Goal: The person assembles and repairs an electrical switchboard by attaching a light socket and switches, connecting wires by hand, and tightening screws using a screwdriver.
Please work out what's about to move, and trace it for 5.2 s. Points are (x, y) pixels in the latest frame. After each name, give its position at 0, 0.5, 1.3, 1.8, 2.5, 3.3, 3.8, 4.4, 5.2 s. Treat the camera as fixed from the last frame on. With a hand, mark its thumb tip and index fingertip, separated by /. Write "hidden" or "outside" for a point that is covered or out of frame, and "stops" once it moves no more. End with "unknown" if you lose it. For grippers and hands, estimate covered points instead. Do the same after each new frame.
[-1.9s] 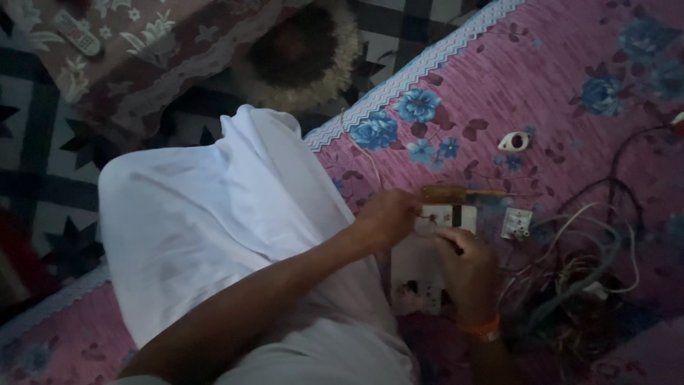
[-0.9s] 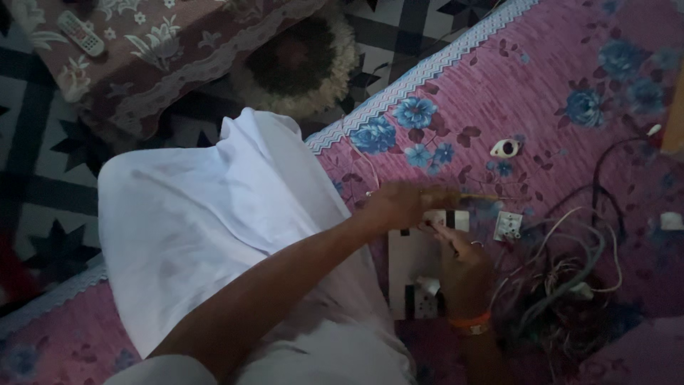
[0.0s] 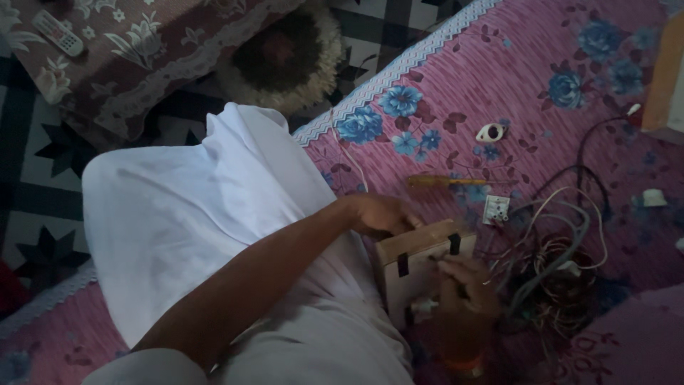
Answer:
wooden switchboard with white face and black tape strips: (422, 273) (424, 275) (421, 272) (420, 264) (420, 257) (450, 259) (448, 259) (452, 260) (430, 235)
white bulb holder with brass socket: (423, 308) (428, 313) hidden hidden hidden (462, 177) (454, 192) (512, 191) (504, 188)
left hand: (409, 243)/(423, 243) (412, 249)/(421, 253) (412, 252)/(423, 257) (411, 249)/(426, 251) (410, 236)/(422, 232) (421, 220)/(451, 187) (430, 247)/(473, 207) (419, 225)/(439, 206) (419, 197)/(404, 194)
right hand: (448, 270)/(447, 265) (441, 287)/(444, 278) (434, 274)/(440, 271) (430, 264)/(433, 261) (469, 216)/(443, 211) (527, 174)/(472, 183) (534, 190)/(480, 197) (534, 207)/(499, 202) (522, 193)/(510, 178)

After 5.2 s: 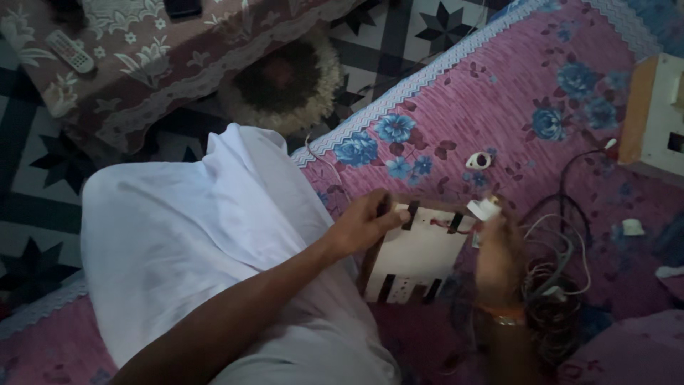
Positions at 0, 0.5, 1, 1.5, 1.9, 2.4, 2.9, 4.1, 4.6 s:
wooden switchboard with white face and black tape strips: (417, 252) (421, 259) (424, 267) (419, 268) (420, 267) (417, 266) stops
white bulb holder with brass socket: (485, 209) (510, 235) (512, 265) (481, 267) (478, 262) (470, 269) (442, 263) (430, 235) (423, 247)
left hand: (407, 216)/(392, 212) (389, 210)/(406, 208) (394, 232)/(432, 226) (389, 230)/(412, 222) (399, 233)/(416, 229) (377, 228)/(402, 226) (374, 221)/(394, 221) (372, 224)/(395, 222) (386, 218)/(397, 216)
right hand: (501, 214)/(490, 200) (491, 240)/(502, 215) (500, 267)/(505, 251) (456, 270)/(480, 252) (463, 269)/(469, 252) (459, 282)/(466, 258) (448, 260)/(441, 247) (419, 245)/(439, 222) (435, 243)/(440, 202)

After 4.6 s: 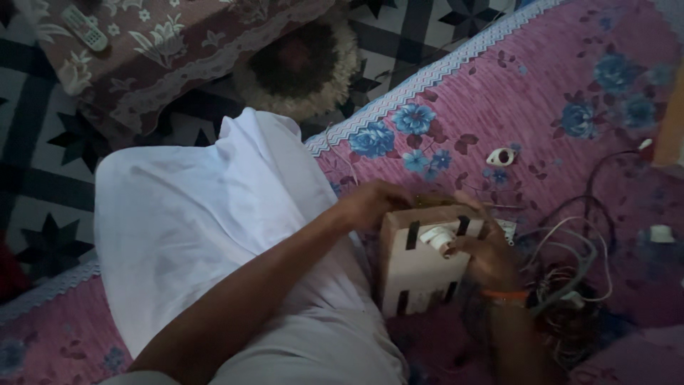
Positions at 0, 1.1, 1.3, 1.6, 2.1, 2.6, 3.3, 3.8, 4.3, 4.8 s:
wooden switchboard with white face and black tape strips: (430, 260) (418, 257) (417, 258) (415, 260) (424, 266) (432, 281) (429, 263) (426, 256) (442, 293) (446, 287)
white bulb holder with brass socket: (440, 241) (418, 210) (417, 209) (415, 207) (421, 214) (428, 241) (431, 226) (433, 217) (450, 279) (445, 279)
yellow screwdriver: (444, 200) (444, 200) (444, 200) (444, 200) (444, 200) (453, 204) (523, 185) (557, 178) (650, 131) (650, 131)
left hand: (402, 209)/(414, 208) (415, 221)/(421, 207) (409, 218)/(419, 205) (417, 221)/(415, 208) (421, 225)/(434, 185) (423, 260)/(444, 216) (421, 244)/(435, 208) (423, 232)/(426, 198) (435, 265)/(459, 244) (429, 262)/(452, 239)
right hand: (454, 237)/(461, 195) (464, 229)/(445, 214) (461, 226)/(443, 217) (457, 227)/(445, 217) (473, 230)/(439, 209) (467, 213)/(455, 184) (532, 173)/(547, 178) (541, 177)/(558, 176) (508, 213)/(516, 196) (492, 256)/(477, 237)

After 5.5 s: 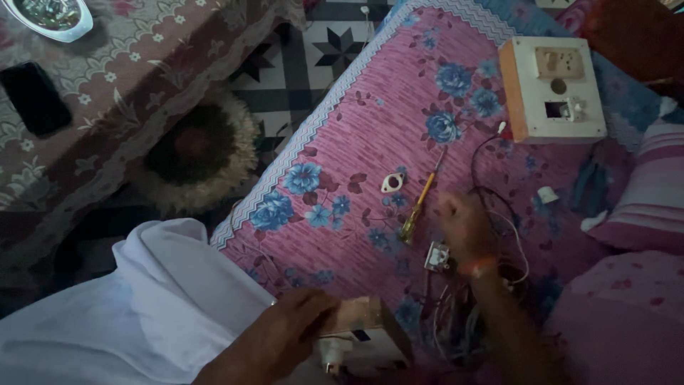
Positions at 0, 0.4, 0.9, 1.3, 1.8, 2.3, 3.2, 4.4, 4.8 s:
wooden switchboard with white face and black tape strips: (363, 340) (358, 339) (352, 341) (353, 338) (350, 297) (330, 280) stops
white bulb holder with brass socket: (333, 354) (334, 351) (329, 355) (333, 333) (348, 260) (342, 237) (328, 239) stops
white oval holder ring: (392, 183) (392, 183) (422, 163) (404, 163) stops
left hand: (327, 326)/(335, 302) (328, 328)/(342, 303) (323, 334)/(339, 310) (321, 320)/(335, 303) (333, 261)/(340, 252) (322, 291)/(331, 274) (301, 262)/(303, 254) (321, 258)/(330, 246) (306, 252)/(316, 242)
right hand: (442, 202)/(444, 206) (413, 202)/(427, 173) (419, 172)/(420, 148) (391, 189)/(393, 175) (400, 191)/(394, 183) (338, 282)/(343, 283) (342, 252)/(341, 228) (334, 249)/(334, 228) (339, 252)/(336, 227)

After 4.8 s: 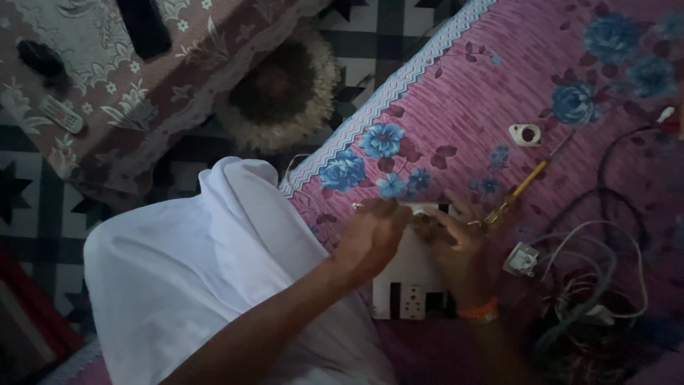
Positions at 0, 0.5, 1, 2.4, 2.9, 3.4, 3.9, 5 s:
wooden switchboard with white face and black tape strips: (414, 262) (414, 262) (414, 262) (395, 254) (390, 266) (405, 263) (389, 266) (385, 266)
white bulb holder with brass socket: (421, 218) (425, 216) (428, 220) (431, 219) (431, 224) (431, 229) (431, 234) (425, 233)
yellow screwdriver: (519, 189) (519, 189) (519, 189) (519, 189) (519, 189) (569, 194) (392, 264) (406, 276)
left hand: (393, 229)/(405, 219) (402, 227)/(409, 223) (404, 223)/(409, 216) (416, 205)/(390, 195) (427, 189)/(423, 177) (518, 203)/(512, 200) (348, 261)/(346, 244) (369, 265)/(361, 252)
right hand: (430, 233)/(430, 205) (428, 227)/(431, 204) (423, 228)/(428, 208) (423, 226)/(436, 212) (415, 227)/(432, 210) (426, 237)/(444, 214) (410, 235)/(428, 215) (406, 235)/(425, 214)

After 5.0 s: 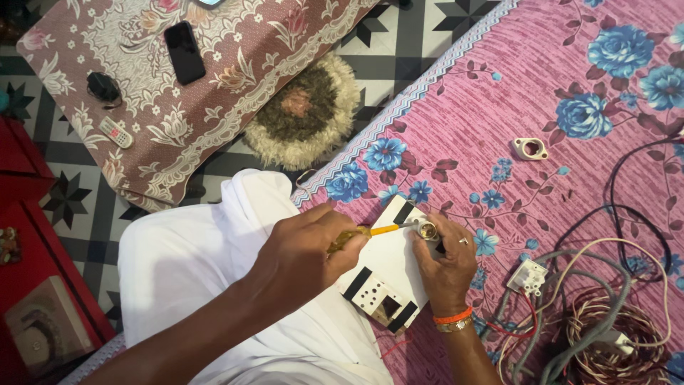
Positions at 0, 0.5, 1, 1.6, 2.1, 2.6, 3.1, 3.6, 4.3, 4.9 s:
wooden switchboard with white face and black tape strips: (391, 264) (395, 265) (394, 286) (390, 277) (388, 270) (387, 269) (392, 273) (388, 276) (392, 244) (397, 237)
yellow screwdriver: (369, 232) (390, 230) hidden hidden hidden hidden hidden hidden hidden hidden
left hand: (359, 245)/(352, 234) (388, 239)/(369, 231) (478, 254)/(458, 243) (428, 241)/(425, 234) (397, 235)/(412, 229) (414, 245)/(415, 223) (461, 226)/(456, 221) (454, 219)/(446, 210) (452, 231)/(450, 223) (435, 238)/(441, 231)
right hand: (415, 237)/(430, 216) (414, 236)/(429, 220) (415, 231)/(430, 216) (413, 234)/(429, 217) (407, 233)/(426, 226) (412, 234)/(423, 219) (409, 219)/(432, 186) (409, 222)/(425, 195) (412, 196)/(412, 191) (423, 188)/(424, 185)

